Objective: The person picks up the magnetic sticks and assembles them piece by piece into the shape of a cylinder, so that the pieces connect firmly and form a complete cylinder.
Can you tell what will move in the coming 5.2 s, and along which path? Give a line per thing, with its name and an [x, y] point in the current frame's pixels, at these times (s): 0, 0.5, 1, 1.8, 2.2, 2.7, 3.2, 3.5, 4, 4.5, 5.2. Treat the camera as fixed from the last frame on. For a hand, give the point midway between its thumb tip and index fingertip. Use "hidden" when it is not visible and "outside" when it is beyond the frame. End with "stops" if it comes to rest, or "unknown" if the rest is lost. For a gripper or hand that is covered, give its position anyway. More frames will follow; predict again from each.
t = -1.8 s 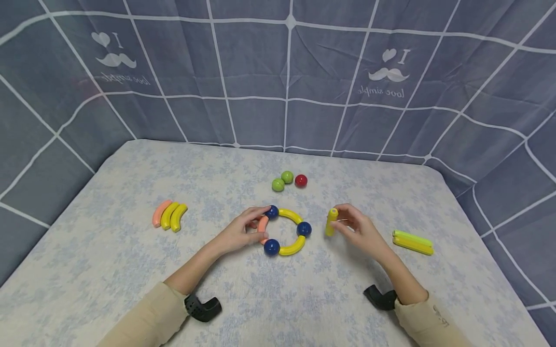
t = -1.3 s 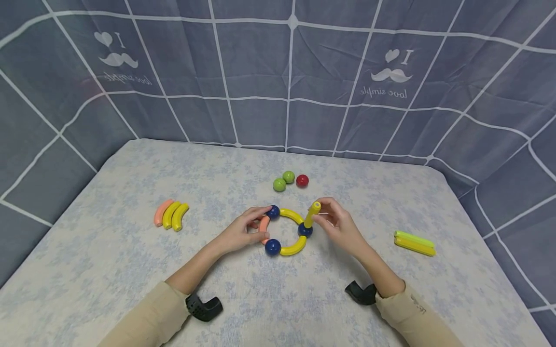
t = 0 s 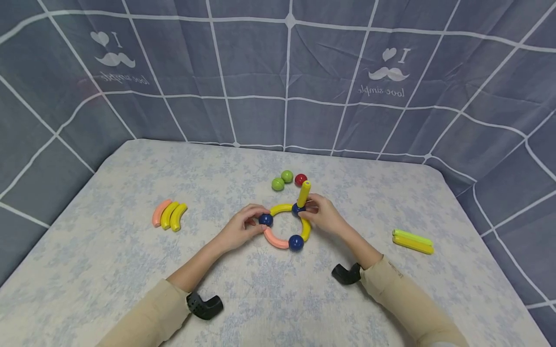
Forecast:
straight yellow magnetic stick: [303, 195] [298, 191] [299, 190] [299, 190] [299, 190] [299, 190] [299, 190] [299, 190] [288, 187] [272, 193] [271, 194]
straight yellow magnetic stick: [413, 246] [413, 246] [411, 246] [410, 246] [375, 228] [317, 225] [311, 226] [311, 225] [314, 215] [311, 201] [311, 200]
left hand: [266, 221] [267, 227] [268, 227] [267, 226] [268, 227] [267, 227] [267, 227] [268, 227] [271, 233] [280, 242] [262, 209]
right hand: [297, 207] [297, 201] [379, 224] [402, 247] [372, 226] [316, 222] [308, 224] [304, 231] [306, 228] [305, 213] [399, 229]

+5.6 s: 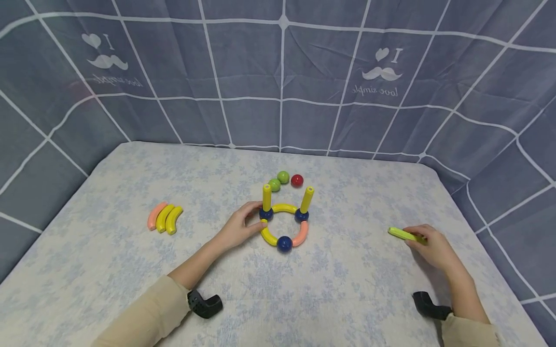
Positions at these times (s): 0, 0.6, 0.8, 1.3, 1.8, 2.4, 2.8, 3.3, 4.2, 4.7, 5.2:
magnetic ring base with blue balls: [284, 227] [284, 229] [284, 229] [283, 229] [283, 229] [283, 230] [283, 230] [284, 230] [296, 230] stops
straight yellow magnetic stick: [267, 198] [264, 204] [264, 206] [262, 208] [262, 208] [262, 208] [262, 208] [264, 209] [278, 210] stops
straight light green magnetic stick: [407, 235] [340, 214] [315, 219] [299, 228] [298, 230] [296, 233] [297, 233] [299, 233] [314, 233] stops
left hand: [263, 214] [264, 221] [263, 222] [263, 225] [263, 225] [263, 225] [263, 225] [263, 224] [266, 193] [275, 185] [271, 177]
right hand: [403, 237] [336, 220] [311, 223] [294, 231] [291, 235] [289, 246] [288, 247] [291, 249] [303, 249] stops

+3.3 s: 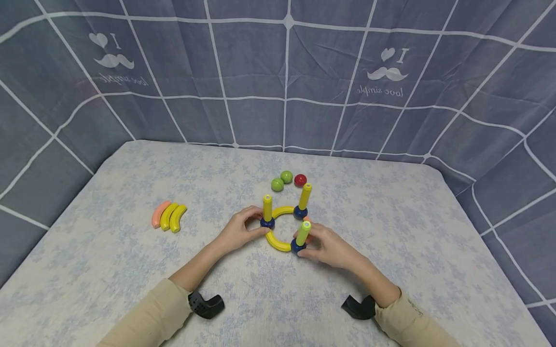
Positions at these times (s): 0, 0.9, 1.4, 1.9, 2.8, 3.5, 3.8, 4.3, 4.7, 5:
magnetic ring base with blue balls: [288, 229] [299, 230] [299, 229] [299, 229] [299, 229] [300, 228] [300, 226] [301, 225] [303, 227] [307, 229]
straight yellow magnetic stick: [268, 208] [281, 210] [281, 210] [281, 210] [281, 210] [284, 210] [283, 212] [288, 223] [297, 229] [307, 233]
straight yellow magnetic stick: [305, 197] [319, 198] [319, 198] [319, 198] [319, 198] [319, 198] [312, 191] [298, 188] [297, 192] [297, 196]
straight light green magnetic stick: [303, 233] [318, 233] [318, 233] [318, 233] [318, 233] [319, 231] [322, 225] [327, 213] [331, 210] [334, 208]
green magnetic ball: [277, 184] [277, 184] [278, 184] [273, 177] [283, 192] [287, 193] [286, 194] [292, 205] [301, 212] [312, 216]
left hand: [266, 223] [270, 192] [278, 185] [274, 176] [283, 194] [283, 214] [281, 219] [286, 231] [295, 237] [302, 241]
right hand: [294, 249] [306, 249] [306, 250] [306, 248] [306, 247] [308, 246] [312, 240] [321, 226] [324, 223] [306, 234]

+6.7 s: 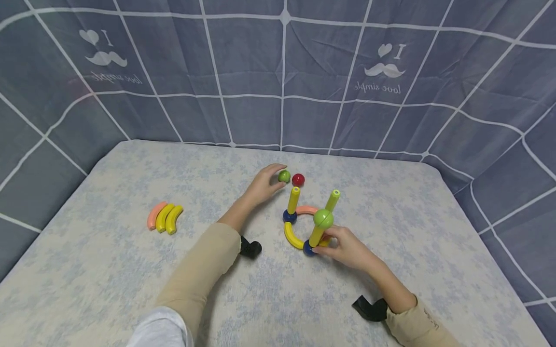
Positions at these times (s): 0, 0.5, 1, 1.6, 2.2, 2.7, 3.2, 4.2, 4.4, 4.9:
green magnetic ball: [323, 219] [323, 219] [323, 219] [323, 219] [314, 222] stops
green magnetic ball: [284, 176] [282, 179] [286, 173] [296, 184] [290, 186] stops
left hand: [283, 175] [283, 177] [286, 171] [296, 186] [290, 188] [288, 189] [289, 207] [264, 201] [235, 201] [177, 217]

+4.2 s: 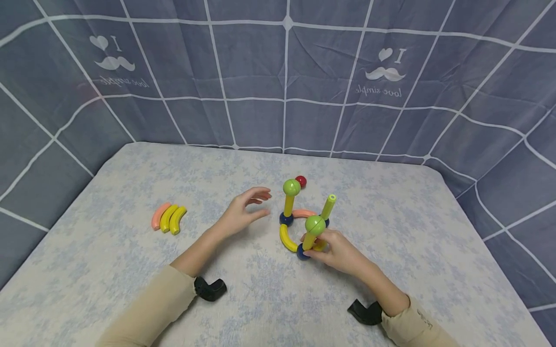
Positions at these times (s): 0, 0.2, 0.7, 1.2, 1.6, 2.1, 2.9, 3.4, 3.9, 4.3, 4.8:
curved yellow magnetic stick: [175, 220] [175, 220] [175, 220] [178, 218] [179, 219] [187, 226] [259, 222] [285, 223] [296, 225] [298, 242] [298, 235]
left hand: [266, 202] [238, 202] [181, 217] [173, 228] [177, 229] [187, 230] [263, 226] [291, 228] [302, 227] [298, 227] [298, 240]
right hand: [300, 249] [301, 250] [301, 251] [301, 250] [300, 250] [301, 250] [305, 229] stops

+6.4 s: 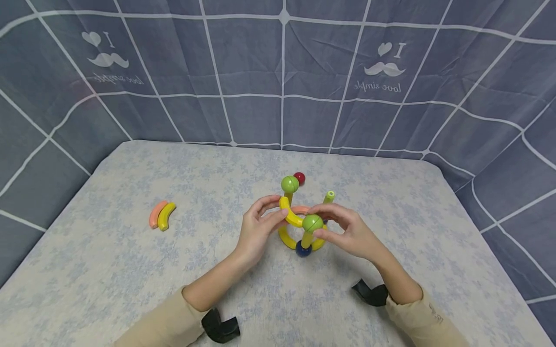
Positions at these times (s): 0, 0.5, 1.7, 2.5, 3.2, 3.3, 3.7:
straight yellow magnetic stick: [289, 199] [289, 199] hidden hidden [277, 213] [276, 213] [273, 220]
straight light green magnetic stick: [328, 200] [328, 200] [328, 200] [328, 200] [315, 200] [311, 197] [302, 192]
green magnetic ball: [289, 184] [289, 185] [288, 186] [289, 185] [281, 192] [278, 194] [276, 203]
curved yellow magnetic stick: [289, 214] [289, 213] [289, 212] [290, 211] [288, 216] [289, 217] [295, 224]
left hand: [282, 204] [281, 202] [281, 202] [283, 211] [281, 221] [279, 222] [276, 231]
right hand: [309, 220] [289, 183] [291, 182] [324, 224] [317, 224] [318, 225] [312, 233]

